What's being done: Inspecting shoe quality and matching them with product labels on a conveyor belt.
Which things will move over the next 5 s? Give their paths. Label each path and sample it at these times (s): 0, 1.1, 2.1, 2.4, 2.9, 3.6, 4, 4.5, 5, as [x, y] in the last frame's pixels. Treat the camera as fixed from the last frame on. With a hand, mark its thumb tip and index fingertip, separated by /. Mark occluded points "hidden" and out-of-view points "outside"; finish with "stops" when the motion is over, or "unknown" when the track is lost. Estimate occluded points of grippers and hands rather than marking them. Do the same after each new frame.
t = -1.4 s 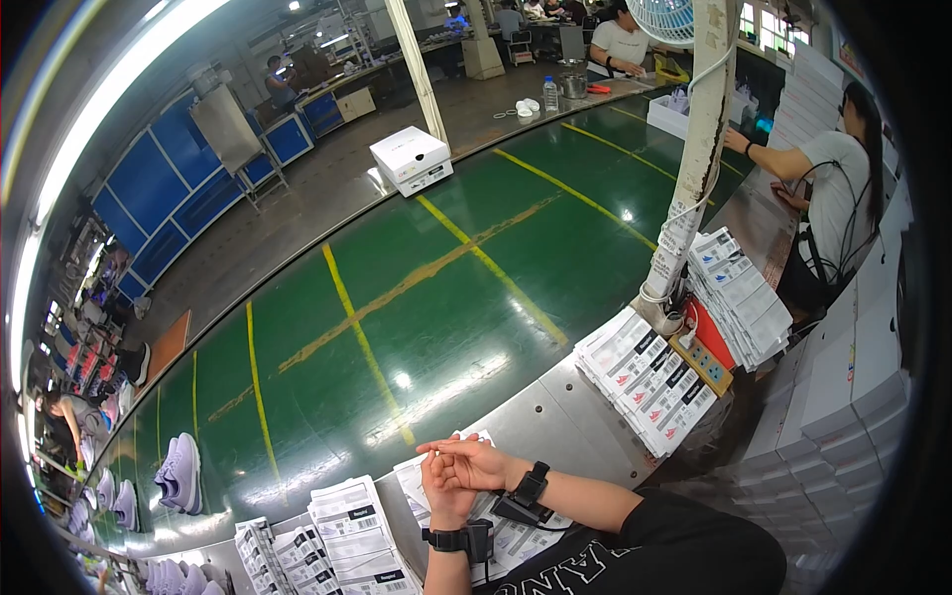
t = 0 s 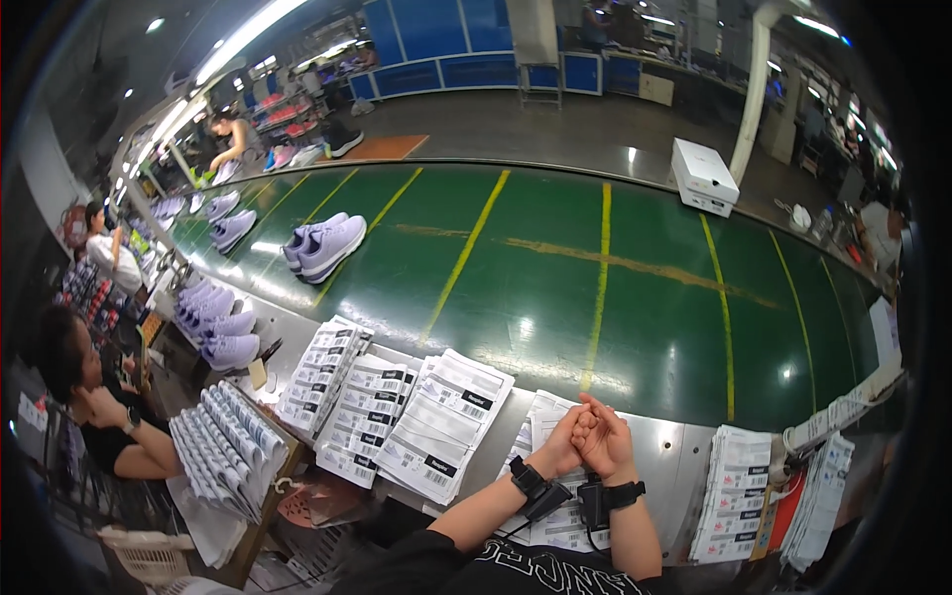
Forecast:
left hand: [585, 404]/[584, 419] [595, 400]/[592, 419] [594, 404]/[593, 423] [595, 405]/[598, 421] [595, 410]/[601, 419] [591, 403]/[589, 424] [595, 407]/[594, 426] [656, 444]/[651, 439] unknown
right hand: [603, 407]/[582, 395] [610, 403]/[589, 392] [608, 408]/[589, 396] [609, 408]/[589, 395] [610, 407]/[589, 395] [607, 409]/[587, 396] [610, 410]/[590, 398] [699, 413]/[686, 388] [685, 406]/[673, 391]

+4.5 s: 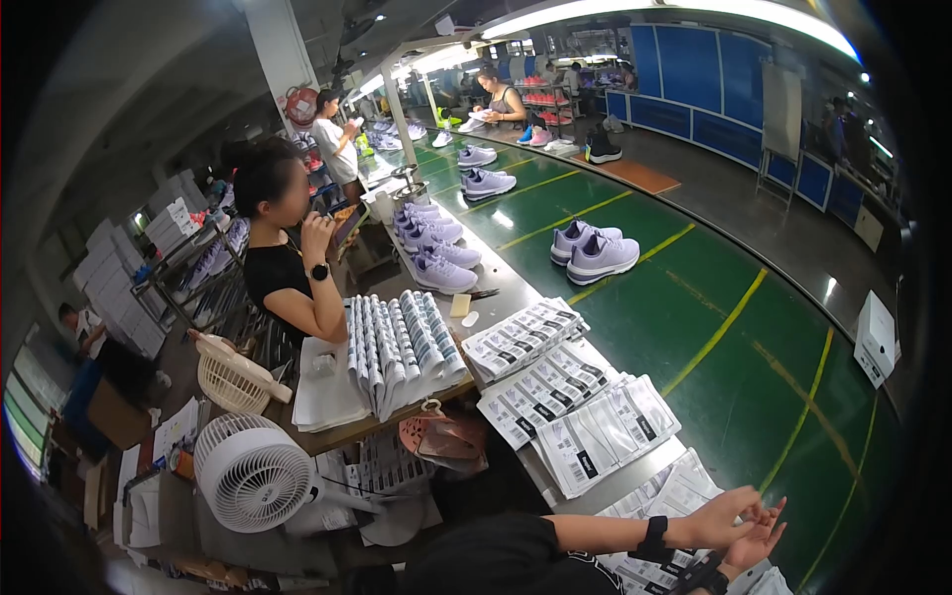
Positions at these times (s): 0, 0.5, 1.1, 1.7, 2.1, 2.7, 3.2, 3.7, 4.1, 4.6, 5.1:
left hand: [751, 520]/[750, 514] outside unknown
right hand: [781, 525]/[785, 497] [771, 518]/[772, 499] [772, 524]/[776, 505] [764, 517]/[766, 503] [767, 513]/[768, 499] [769, 506]/[770, 491] [767, 507]/[769, 490] [768, 505]/[769, 489] [767, 508]/[769, 495] stops

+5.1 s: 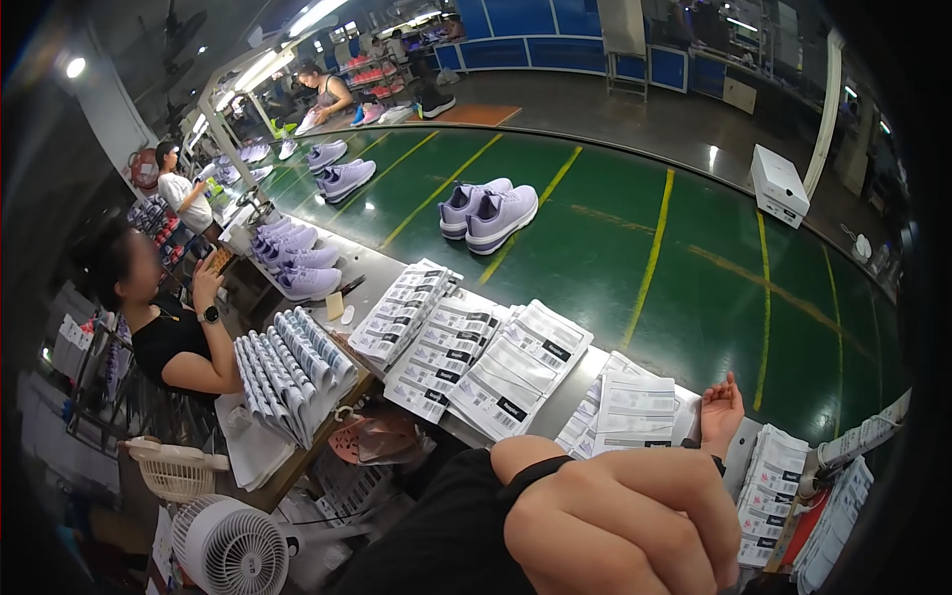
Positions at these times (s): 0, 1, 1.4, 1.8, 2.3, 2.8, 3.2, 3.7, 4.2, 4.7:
pair of lavender sneakers: [489, 214] [489, 214] [489, 214] [489, 214] [489, 214] [489, 214] [516, 235] [541, 234] [685, 382] [671, 441]
thin clear plastic tag fastener: hidden hidden [719, 336] [724, 344] [726, 349] [728, 355] [728, 362] [739, 357] hidden hidden
left hand: outside [807, 488]/[804, 472] [812, 556]/[820, 553] [821, 545]/[798, 581] [780, 528]/[784, 529] [693, 325]/[689, 311] [502, 240]/[479, 211] [532, 234]/[531, 233] [646, 427]/[639, 416] [645, 490]/[646, 479]
right hand: [735, 385]/[730, 373] [728, 385]/[723, 375] [724, 385]/[718, 376] [726, 387]/[721, 378] [724, 387]/[718, 377] [727, 391]/[722, 380] [729, 403]/[724, 390] [731, 390]/[729, 376] [651, 459]/[715, 419] [706, 480]/[720, 452]

